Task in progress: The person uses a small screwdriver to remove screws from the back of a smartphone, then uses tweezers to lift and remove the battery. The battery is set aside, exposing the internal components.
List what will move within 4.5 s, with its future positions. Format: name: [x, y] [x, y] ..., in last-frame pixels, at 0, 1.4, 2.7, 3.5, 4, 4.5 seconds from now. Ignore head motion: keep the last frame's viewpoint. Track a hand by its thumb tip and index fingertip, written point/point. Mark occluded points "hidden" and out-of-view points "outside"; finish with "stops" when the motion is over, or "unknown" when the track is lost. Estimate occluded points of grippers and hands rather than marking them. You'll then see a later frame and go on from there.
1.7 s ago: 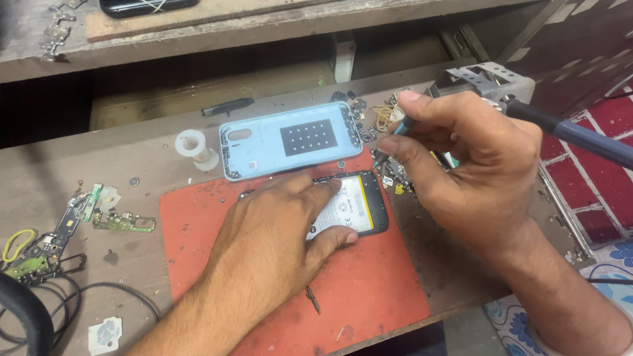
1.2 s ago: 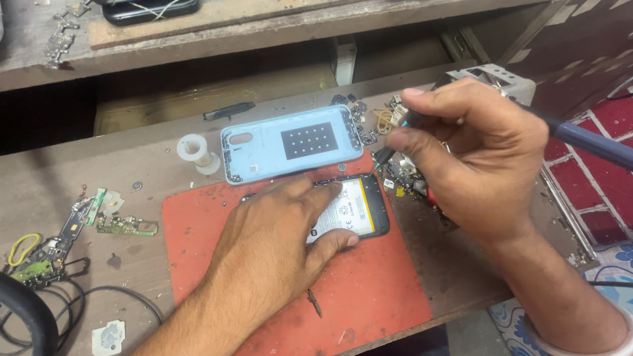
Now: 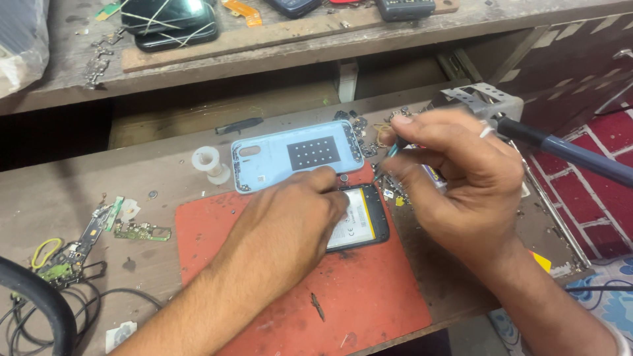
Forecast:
left hand: [336, 210]/[337, 212] [342, 210]/[348, 199] [342, 210]/[353, 192] [344, 207]/[349, 195] [347, 208]/[356, 191] [347, 209]/[356, 191]
right hand: [395, 162]/[400, 127] [395, 149]/[407, 124] [398, 151]/[404, 129] [400, 142]/[417, 123] [390, 153]/[413, 125] [401, 160]/[418, 130]

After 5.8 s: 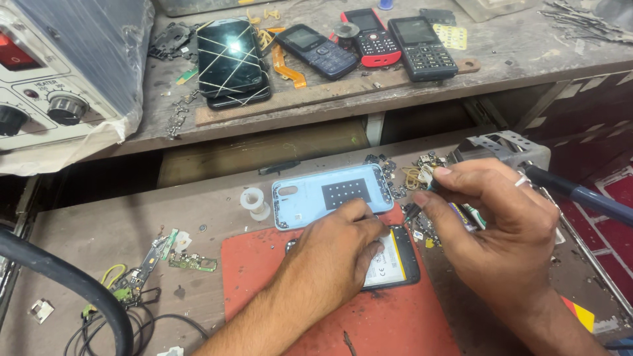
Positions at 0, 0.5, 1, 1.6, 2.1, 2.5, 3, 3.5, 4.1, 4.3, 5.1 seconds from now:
small black and teal screwdriver: [427, 190] [422, 193] [421, 192] [424, 195] [427, 193] [427, 196] [423, 204] [425, 203] [420, 200] [414, 196] [420, 200]
right hand: [422, 196]/[440, 172] [429, 195]/[434, 172] [425, 195]/[432, 171] [426, 202]/[437, 173] [436, 198]/[442, 172] [431, 200]/[447, 176] [429, 204]/[441, 181] [429, 207]/[445, 183] [419, 202]/[433, 180] [423, 206]/[432, 179] [424, 198]/[440, 175]

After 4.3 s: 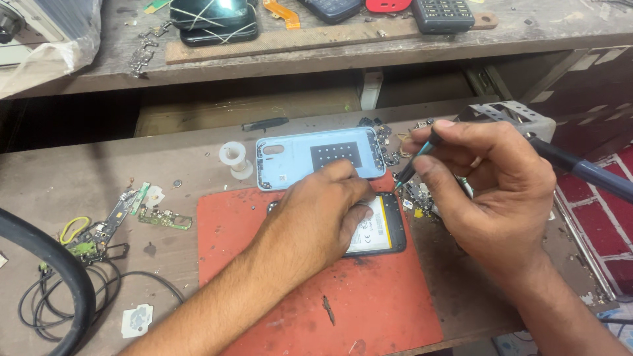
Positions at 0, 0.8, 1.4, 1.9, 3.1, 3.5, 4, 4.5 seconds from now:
small black and teal screwdriver: [419, 155] [425, 160] [425, 159] [422, 160] [454, 148] [457, 149] [455, 148] [447, 153]
left hand: [364, 211]/[368, 199] [366, 210]/[365, 198] [366, 209]/[367, 196] [367, 209]/[370, 195] [382, 197]/[391, 194] [391, 194]/[386, 196] [388, 190]/[393, 176] [359, 143]/[346, 144]
right hand: [428, 168]/[442, 137] [430, 159]/[451, 132] [426, 161]/[449, 132] [435, 169]/[448, 137] [449, 151]/[489, 112] [451, 155]/[496, 111] [446, 149]/[489, 111] [444, 152]/[488, 109]

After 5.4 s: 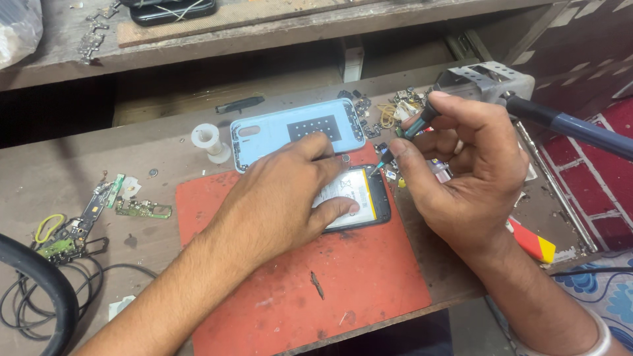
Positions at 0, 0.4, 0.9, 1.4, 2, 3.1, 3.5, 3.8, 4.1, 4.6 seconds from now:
small black and teal screwdriver: [405, 136] [403, 141] [394, 146] [393, 148] [395, 149] [396, 142] [396, 143] [394, 143] [399, 145] [403, 139]
left hand: [348, 211]/[342, 170] [347, 212]/[339, 174] [346, 213]/[343, 170] [348, 213]/[342, 175] [350, 212]/[345, 172] [350, 210]/[344, 165] [348, 213]/[344, 168] [349, 212]/[345, 169] [348, 211]/[345, 168] [356, 185]/[364, 163]
right hand: [402, 143]/[440, 96] [398, 146]/[433, 100] [393, 159]/[410, 121] [392, 151]/[408, 131] [395, 150]/[417, 125] [395, 139]/[411, 109] [398, 142]/[413, 109] [392, 143]/[406, 103] [403, 137]/[420, 102] [415, 141]/[424, 100]

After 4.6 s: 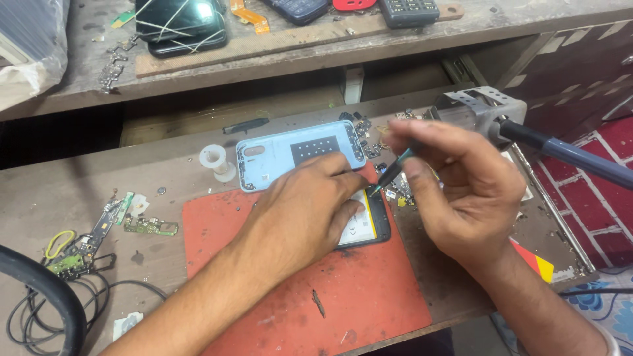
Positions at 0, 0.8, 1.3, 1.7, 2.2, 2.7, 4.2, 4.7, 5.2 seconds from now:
small black and teal screwdriver: [398, 164] [404, 166] [405, 155] [403, 146] [404, 143] [410, 148] [436, 155] [433, 156] [421, 173]
left hand: [354, 206]/[362, 185] [366, 194]/[368, 187] [354, 194]/[359, 184] [360, 189]/[360, 178] [355, 182]/[361, 169] [368, 181]/[360, 173] [364, 185]/[360, 183] [311, 166]/[315, 159] [377, 246]/[363, 194]
right hand: [409, 166]/[416, 129] [405, 174]/[422, 136] [403, 167]/[422, 116] [405, 155]/[415, 106] [393, 150]/[418, 97] [410, 146]/[428, 110] [441, 152]/[486, 112] [438, 153]/[477, 112] [420, 168]/[449, 147]

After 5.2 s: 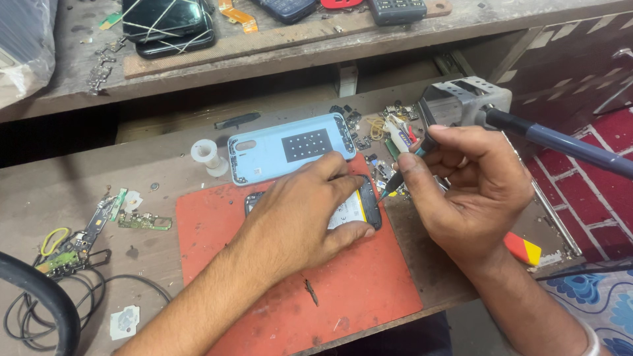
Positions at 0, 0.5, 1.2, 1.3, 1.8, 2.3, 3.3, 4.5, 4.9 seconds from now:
small black and teal screwdriver: [408, 164] [408, 164] [403, 170] [404, 172] [399, 176] [404, 175] [402, 177] [405, 172] [407, 173]
right hand: [408, 159]/[435, 138] [407, 160]/[435, 140] [388, 180]/[423, 149] [391, 174]/[424, 152] [398, 174]/[412, 152] [393, 175]/[423, 157] [395, 176]/[420, 163] [398, 173]/[424, 150] [405, 170]/[424, 161]

